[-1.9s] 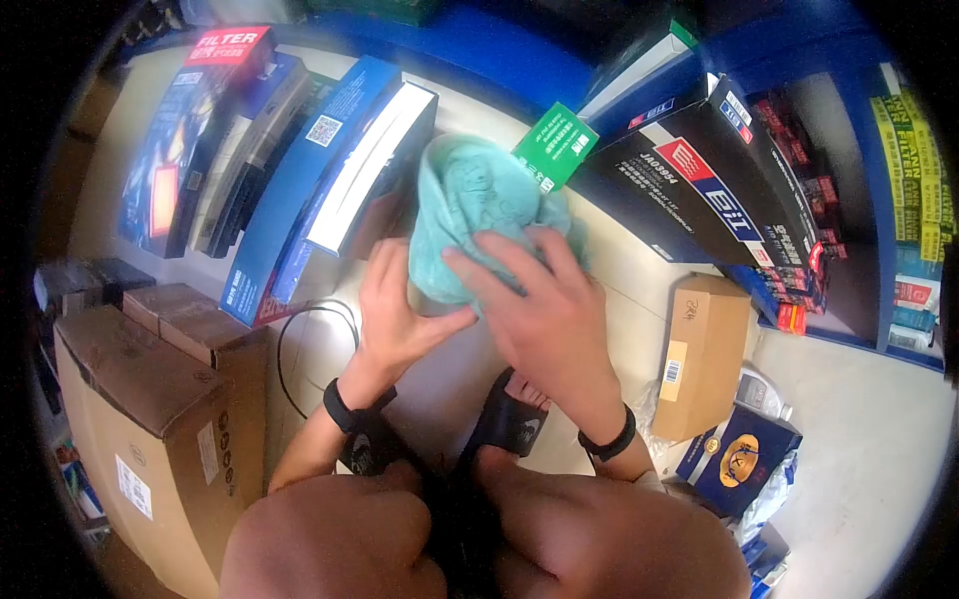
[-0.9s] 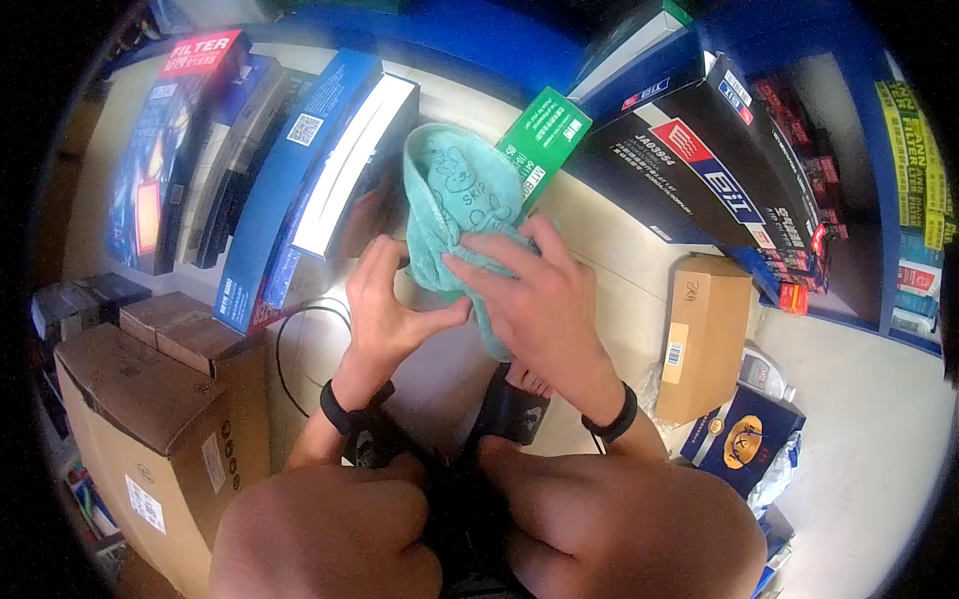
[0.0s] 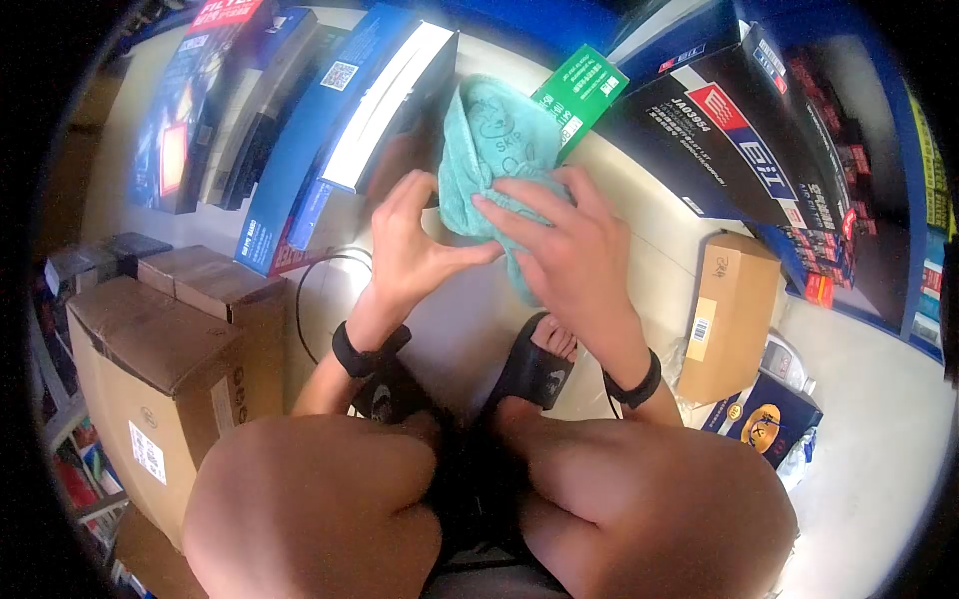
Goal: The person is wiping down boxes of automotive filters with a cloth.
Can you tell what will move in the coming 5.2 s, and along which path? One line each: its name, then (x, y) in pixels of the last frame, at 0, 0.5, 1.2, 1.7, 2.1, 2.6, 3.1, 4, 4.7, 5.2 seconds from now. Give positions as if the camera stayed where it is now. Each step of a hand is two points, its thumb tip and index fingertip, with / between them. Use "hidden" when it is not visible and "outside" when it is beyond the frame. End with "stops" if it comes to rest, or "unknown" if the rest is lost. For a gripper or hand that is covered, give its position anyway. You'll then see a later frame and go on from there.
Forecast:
teal cleaning cloth: (498, 162) (584, 72) (586, 153) (489, 172) (588, 124) (533, 175) (544, 165) (584, 139) (592, 143) (535, 201)
thick green filter box: (547, 127) (522, 146) (499, 154) (537, 128) (511, 161) (510, 143) (497, 153) (509, 161) (512, 158) (522, 143)
left hand: (492, 233)/(445, 199) (500, 231)/(450, 181) (478, 231)/(435, 182) (475, 243)/(433, 178) (483, 244)/(438, 175) (479, 234)/(434, 176) (469, 232)/(422, 177) (477, 228)/(432, 173) (476, 222)/(434, 166) (485, 237)/(437, 166)
right hand: (522, 233)/(484, 201) (602, 100)/(585, 61) (607, 184)/(645, 128) (514, 230)/(487, 203) (589, 135)/(589, 109) (548, 241)/(532, 199) (554, 215)/(559, 176) (593, 176)/(587, 142) (604, 165)/(603, 134) (529, 262)/(527, 222)

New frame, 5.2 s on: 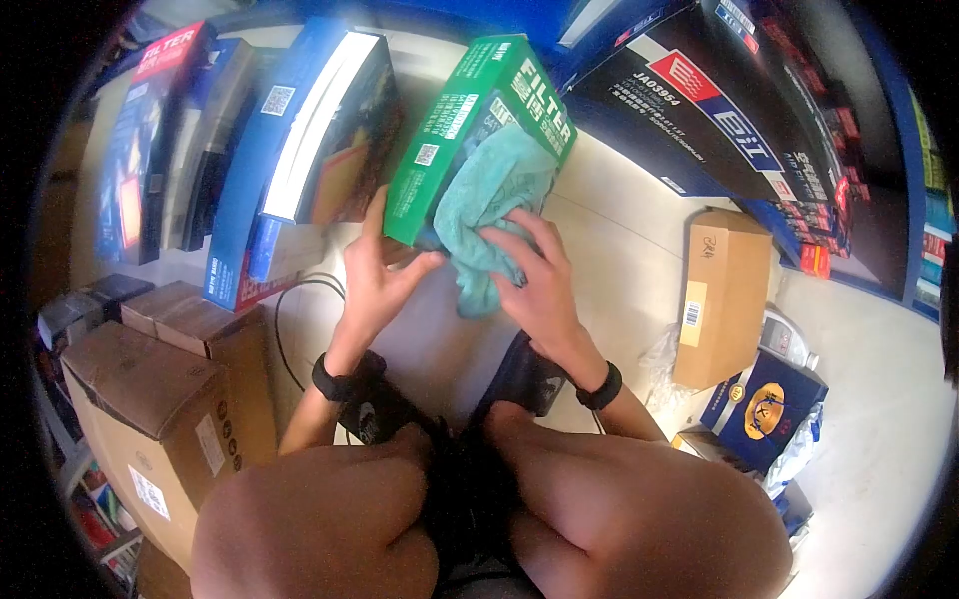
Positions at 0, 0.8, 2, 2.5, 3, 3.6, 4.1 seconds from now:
teal cleaning cloth: (491, 202) (524, 276) (594, 153) (601, 157) (595, 176) (479, 230) (567, 193)
thick green filter box: (472, 142) (527, 177) (508, 219) (513, 221) (487, 206) (499, 198) (486, 208)
left hand: (442, 247)/(386, 178) (480, 274)/(448, 195) (414, 247)/(407, 245) (436, 246)/(473, 275) (431, 242)/(461, 245) (452, 255)/(449, 229) (457, 256)/(446, 237)
right hand: (494, 267)/(484, 226) (532, 257)/(544, 228) (619, 179)/(614, 141) (626, 192)/(627, 153) (625, 212)/(627, 165) (514, 290)/(489, 252) (577, 203)/(572, 174)

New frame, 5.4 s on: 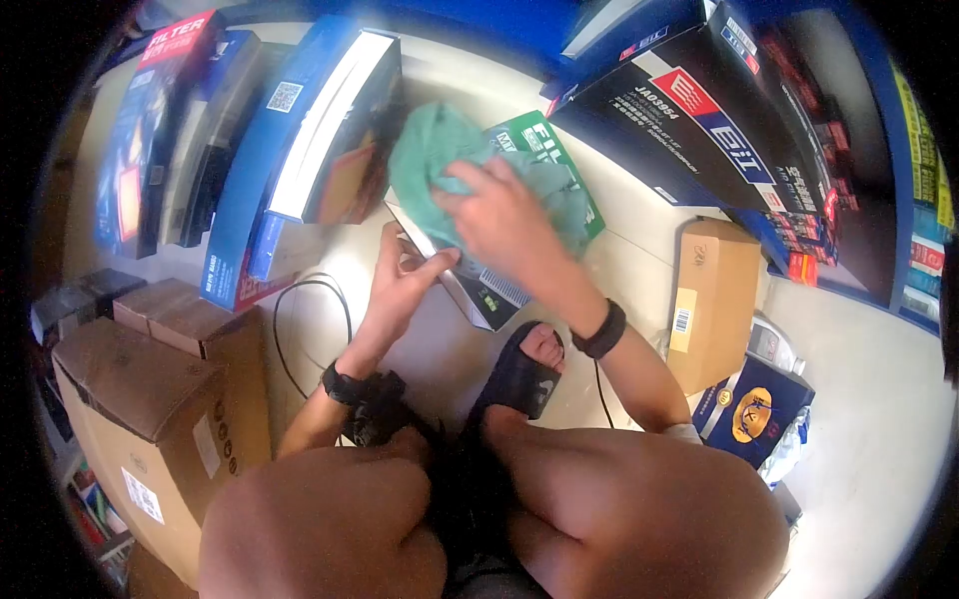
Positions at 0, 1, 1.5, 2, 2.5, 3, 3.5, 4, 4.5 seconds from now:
teal cleaning cloth: (457, 168) (586, 223) (506, 225) (453, 169) (481, 217) (522, 237) (568, 187) (505, 183) (451, 185)
thick green filter box: (502, 210) (489, 222) (491, 209) (499, 215) (495, 205) (489, 205) (493, 208) (482, 188) (527, 151)
left hand: (452, 248)/(425, 223) (445, 253)/(421, 231) (443, 245)/(422, 225) (446, 250)/(420, 228) (412, 221)/(422, 219) (402, 204)/(421, 220) (459, 249)/(421, 213) (444, 248)/(394, 201) (441, 250)/(392, 194)
right hand: (458, 212)/(432, 197) (593, 224)/(581, 204) (527, 294)/(503, 272) (462, 207)/(446, 194) (504, 277)/(476, 269) (554, 291)/(523, 280) (586, 243)/(561, 214) (562, 222)/(531, 145) (457, 250)/(440, 221)

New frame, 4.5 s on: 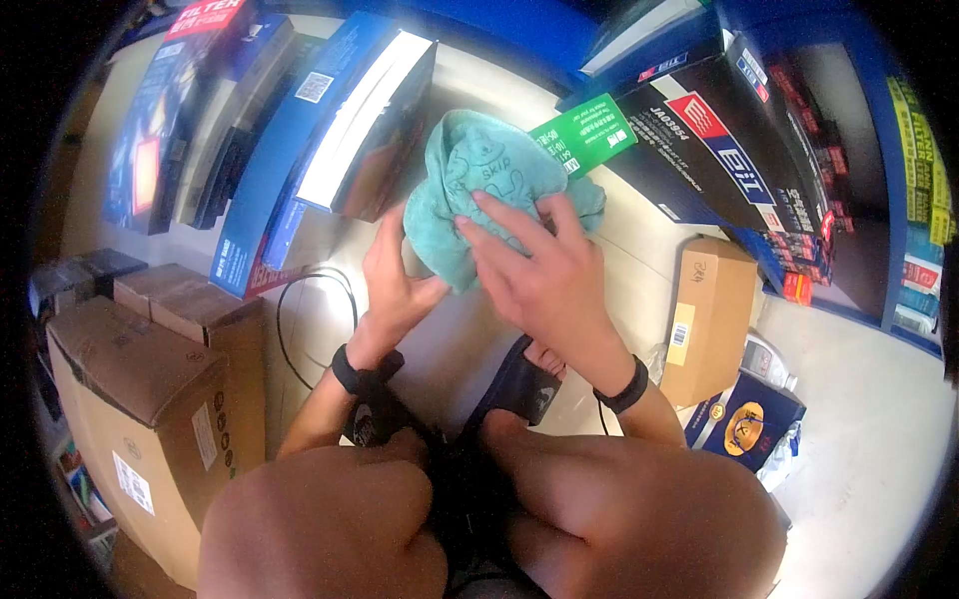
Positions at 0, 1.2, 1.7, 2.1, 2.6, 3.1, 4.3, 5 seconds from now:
teal cleaning cloth: (482, 187) (620, 132) (508, 181) (610, 139) (614, 240) (606, 256) stops
thick green filter box: (551, 162) (521, 185) (561, 154) (508, 193) (537, 179) (535, 176) (468, 182) (416, 158)
left hand: (462, 251)/(419, 192) (471, 251)/(426, 195) (467, 254)/(423, 195) (466, 250)/(424, 200) (476, 245)/(455, 173) (470, 248)/(441, 184) (421, 279)/(376, 229) (393, 253)/(334, 213)
right hand: (484, 251)/(470, 221) (626, 147)/(618, 127) (501, 251)/(490, 219) (615, 175)/(607, 152) (626, 258)/(632, 231) (625, 188)/(631, 111) (566, 96)/(524, 72) (505, 55)/(447, 39)

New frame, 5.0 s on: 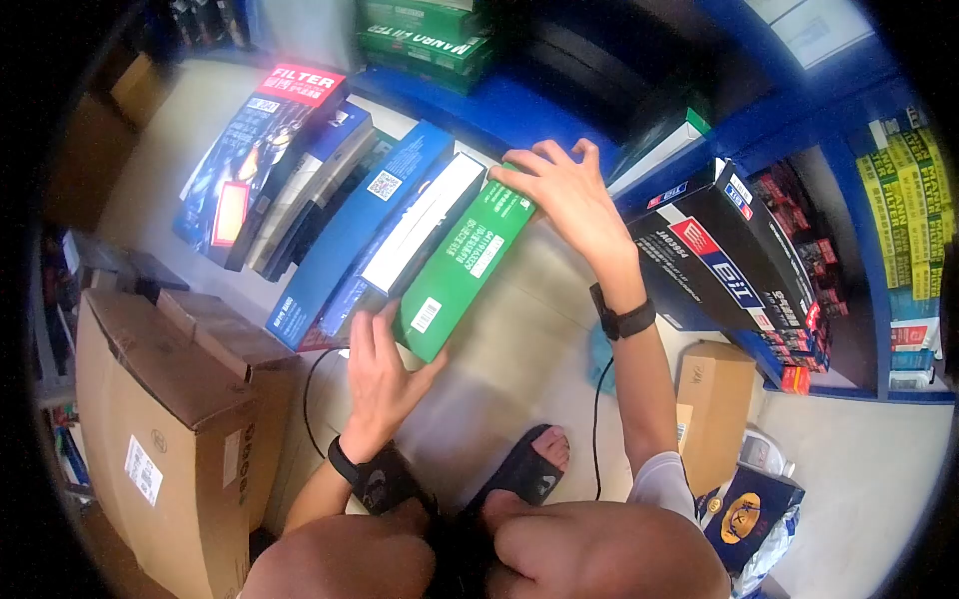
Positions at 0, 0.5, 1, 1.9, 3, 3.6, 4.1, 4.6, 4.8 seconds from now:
thick green filter box: (465, 267) (455, 265) (463, 270) (497, 278) (277, 147) (270, 149) (265, 149) (253, 148) (253, 148)
left hand: (435, 341)/(394, 299) (424, 338)/(386, 294) (431, 344)/(391, 306) (426, 364)/(375, 291) (207, 300)/(171, 270) (242, 255)/(171, 252) (245, 251)/(168, 257) (484, 295)/(478, 290) (536, 262)/(528, 256)
right hand: (541, 186)/(498, 167) (534, 187)/(493, 166) (544, 201)/(503, 173) (613, 275)/(632, 153) (362, 36)/(358, 55) (365, 110)/(370, 56) (367, 95)/(384, 42) (531, 201)/(529, 178) (598, 232)/(597, 214)

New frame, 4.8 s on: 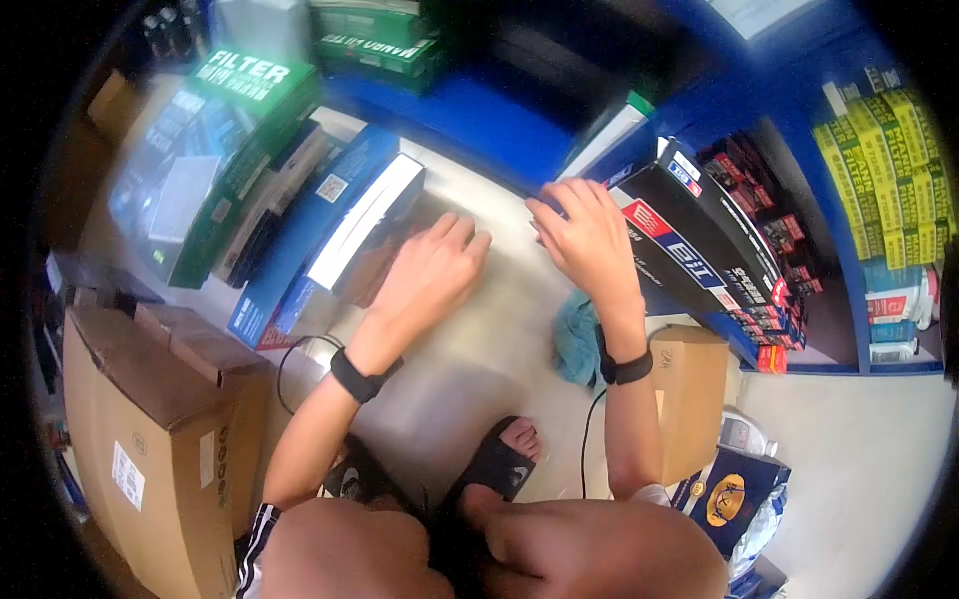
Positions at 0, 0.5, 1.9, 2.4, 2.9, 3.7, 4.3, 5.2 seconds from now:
teal cleaning cloth: (577, 338) (577, 338) (577, 338) (577, 338) (577, 338) (582, 336) (596, 327) (480, 269)
slim green and white filter box: (607, 135) (607, 135) (577, 110) (558, 111) (557, 179) (489, 257) (495, 266) (537, 234)
left hand: (478, 253)/(469, 247) (594, 140)/(594, 101) (565, 152)/(540, 130) (546, 164)/(517, 139) (481, 288)/(449, 253) (432, 349)/(407, 324) (436, 344)/(405, 289) (449, 358)/(422, 316)
right hand: (538, 220)/(536, 202) (604, 226)/(604, 205) (598, 224)/(600, 204) (578, 233)/(582, 216) (576, 255)/(589, 222) (585, 342)/(613, 315) (613, 335)/(632, 300) (466, 337)/(437, 290)

